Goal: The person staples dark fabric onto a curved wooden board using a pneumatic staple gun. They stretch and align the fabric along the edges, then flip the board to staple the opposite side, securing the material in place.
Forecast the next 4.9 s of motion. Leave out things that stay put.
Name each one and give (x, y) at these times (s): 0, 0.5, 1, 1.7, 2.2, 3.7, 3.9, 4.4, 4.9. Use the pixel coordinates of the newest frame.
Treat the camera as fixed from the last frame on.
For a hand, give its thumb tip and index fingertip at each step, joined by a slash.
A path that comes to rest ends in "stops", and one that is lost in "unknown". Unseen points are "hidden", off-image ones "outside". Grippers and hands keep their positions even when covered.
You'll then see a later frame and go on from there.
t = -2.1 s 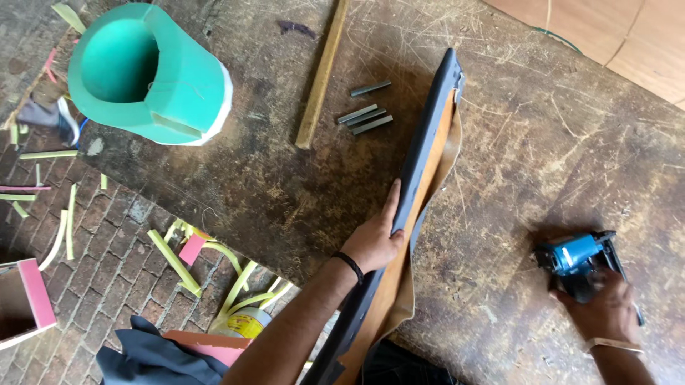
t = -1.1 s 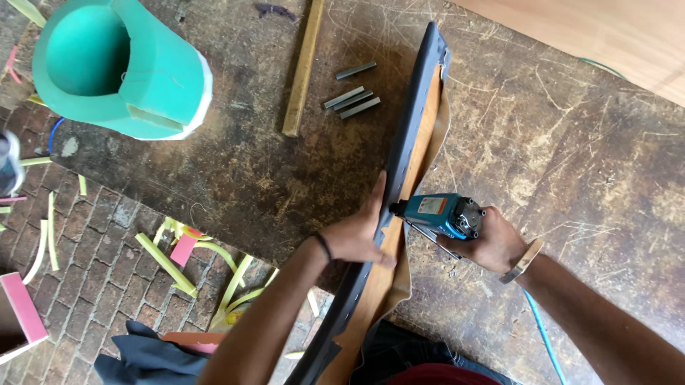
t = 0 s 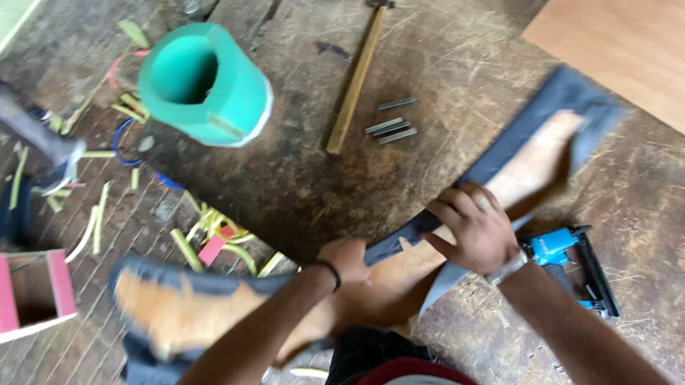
curved wooden board with dark fabric: (369, 287) (243, 218) (226, 47) (338, 269) (367, 262) (381, 187) (388, 189) (385, 200) (382, 212)
blue pneumatic staple gun: (567, 262) (567, 262) (567, 262) (567, 262) (567, 262) (567, 262) (567, 262) (567, 262) (569, 278)
left hand: (367, 282)/(366, 259) (325, 216)/(324, 178) (160, 134)/(164, 104) (297, 326)/(300, 289) (321, 268)/(316, 246) (458, 87)/(460, 78) (466, 89)/(465, 74) (467, 91)/(456, 94) (470, 101)/(454, 89)
right hand: (432, 239)/(435, 207) (417, 250)/(449, 228) (379, 244)/(384, 231) (412, 106)/(401, 127) (483, 102)/(471, 130) (471, 104)/(454, 121) (472, 99)/(467, 107) (472, 100)/(465, 99) (544, 297)/(603, 286)

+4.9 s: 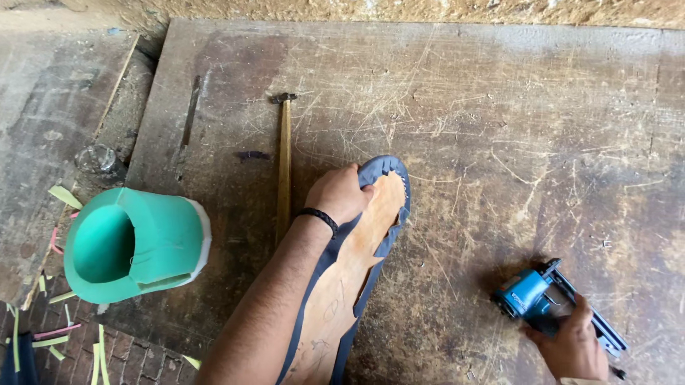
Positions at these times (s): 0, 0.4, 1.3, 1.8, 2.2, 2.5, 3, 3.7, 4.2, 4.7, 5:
curved wooden board with dark fabric: (323, 332) (327, 328) (343, 348) (428, 364) (493, 371) (513, 354) (511, 343) (493, 332) (514, 332) (512, 328) (569, 353)
blue pneumatic staple gun: (546, 305) (464, 229) (528, 251) (635, 369) outside outside outside outside outside outside outside
left hand: (372, 189)/(358, 176) (375, 193)/(359, 176) (356, 342)/(341, 268) (560, 291)/(556, 240) outside (682, 221)/outside (663, 252)/outside (640, 244)/(677, 183) (649, 244)/outside (628, 251)/(684, 179) outside
right hand: (529, 331)/(582, 302) (458, 261)/(462, 229) (511, 270)/(526, 275) (590, 365)/(628, 344) outside outside (669, 275)/(614, 278) outside outside outside outside

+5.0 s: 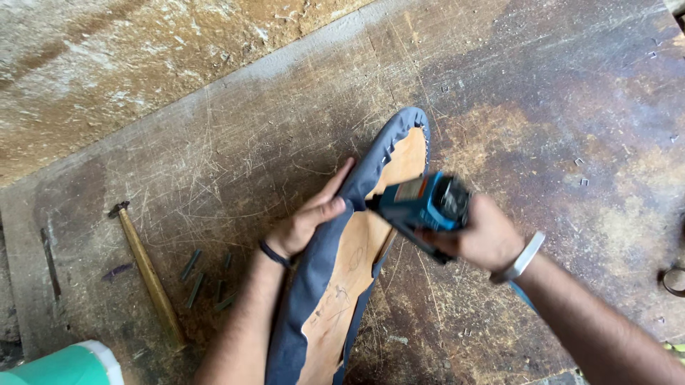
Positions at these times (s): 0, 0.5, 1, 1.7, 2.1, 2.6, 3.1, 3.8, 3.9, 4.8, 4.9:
curved wooden board with dark fabric: (321, 299) (325, 295) (325, 298) (322, 295) (338, 267) (369, 245) (358, 245) (358, 243) (360, 242) (356, 252) (350, 258)
blue pneumatic staple gun: (423, 209) (435, 199) (425, 204) (415, 219) (488, 205) (533, 239) (533, 239) (510, 210) (509, 195) (466, 215) (442, 268)
left hand: (343, 198)/(352, 153) (360, 198)/(352, 151) (359, 204)/(352, 149) (348, 256)/(340, 166) (364, 192)/(369, 132) (381, 136)/(403, 109) (401, 170)/(395, 123) (389, 172)/(385, 107) (391, 171)/(387, 105) (383, 236)/(379, 125) (332, 218)/(357, 153)
right hand: (420, 239)/(417, 212) (431, 225)/(431, 200) (425, 227)/(422, 211) (420, 239)/(419, 214) (473, 222)/(495, 209) (421, 162)/(408, 186) (414, 180)/(405, 199) (488, 221)/(509, 211) (487, 212)/(496, 196) (441, 232)/(440, 202) (429, 282)/(420, 246)

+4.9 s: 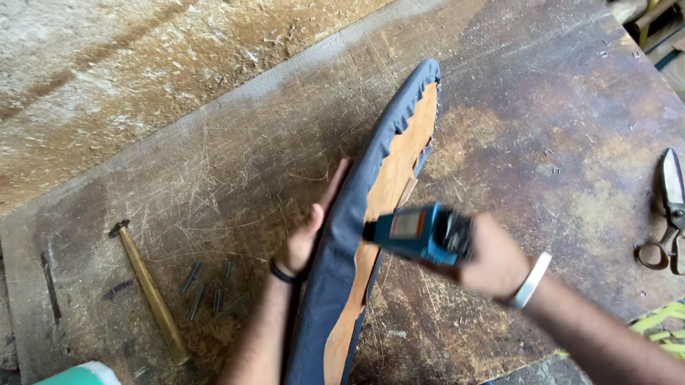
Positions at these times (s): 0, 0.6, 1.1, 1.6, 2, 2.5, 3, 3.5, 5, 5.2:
curved wooden board with dark fabric: (345, 246) (348, 257) (353, 248) (345, 257) (349, 245) (351, 239) (341, 248) (360, 222) (370, 207) (368, 213)
blue pneumatic staple gun: (423, 235) (437, 218) (422, 215) (412, 266) (405, 269) (391, 248) (399, 261) (445, 254) (429, 198) (474, 193)
left hand: (325, 208)/(345, 151) (370, 212)/(354, 149) (363, 223)/(347, 148) (329, 265)/(336, 184) (348, 251)/(331, 191) (348, 252)/(322, 184) (334, 317)/(307, 246) (371, 186)/(360, 127) (386, 224)/(347, 131) (359, 278)/(344, 190)
right hand: (420, 267)/(410, 235) (434, 236)/(437, 201) (424, 232)/(428, 202) (412, 286)/(404, 238) (415, 289)/(416, 262) (396, 266)/(398, 238) (408, 282)/(423, 264) (437, 275)/(441, 248) (427, 226)/(439, 204) (466, 216)/(486, 213)

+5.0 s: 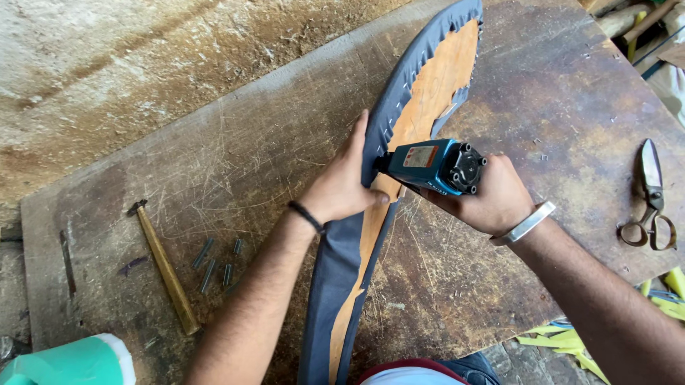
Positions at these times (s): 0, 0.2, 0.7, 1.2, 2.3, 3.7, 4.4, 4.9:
curved wooden board with dark fabric: (377, 182) (376, 181) (419, 178) (416, 171) (427, 162) (425, 165) (348, 196) (348, 196)
blue pneumatic staple gun: (433, 169) (474, 176) (514, 237) (514, 237) (505, 153) (492, 198) (373, 247) (343, 263)
left hand: (391, 199)/(357, 110) (368, 239)/(354, 161) (422, 189)/(412, 125) (417, 175)/(407, 117) (416, 180)/(407, 114) (426, 228)/(398, 149) (371, 282)/(344, 243) (316, 303)/(315, 298)
right hand: (430, 199)/(441, 180) (466, 198)/(485, 197) (449, 177)/(435, 191) (437, 168)/(420, 171) (489, 183)/(489, 161) (480, 224)/(483, 205) (373, 255)/(363, 238) (354, 261)/(347, 250)

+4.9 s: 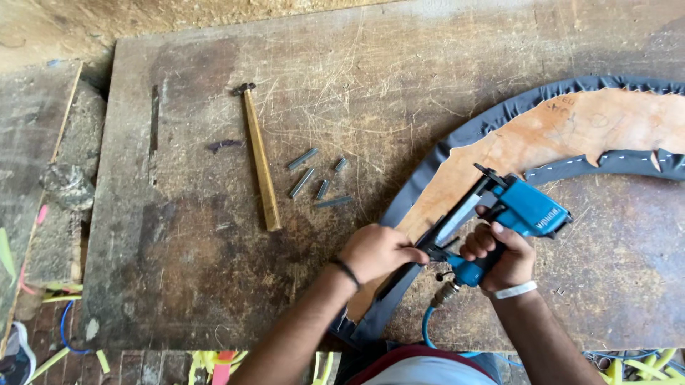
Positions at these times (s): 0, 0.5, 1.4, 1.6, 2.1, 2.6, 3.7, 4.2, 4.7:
curved wooden board with dark fabric: (471, 166) (471, 166) (471, 166) (471, 166) (469, 150) (482, 169) (588, 136) (580, 139) (583, 139)
blue pneumatic staple gun: (503, 222) (525, 254) (563, 226) (565, 221) (574, 228) (577, 250) stops
strip of metal staples: (334, 202) (364, 191) hidden hidden hidden hidden hidden hidden hidden
left hand: (423, 251)/(413, 246) (370, 187)/(365, 185) (509, 219)/(522, 224) (509, 205)/(513, 243) (420, 170)/(400, 150) (441, 189)/(431, 175) (606, 140)/(613, 79) (605, 133)/(629, 65) (638, 125)/(633, 64)
right hand: (498, 226)/(481, 213) (533, 267)/(513, 247) (553, 235)/(529, 219) (555, 229)/(527, 213) (548, 245)/(569, 216) (508, 184)/(543, 174) (630, 136)/(599, 129) (607, 129)/(610, 122) (609, 123)/(595, 120)

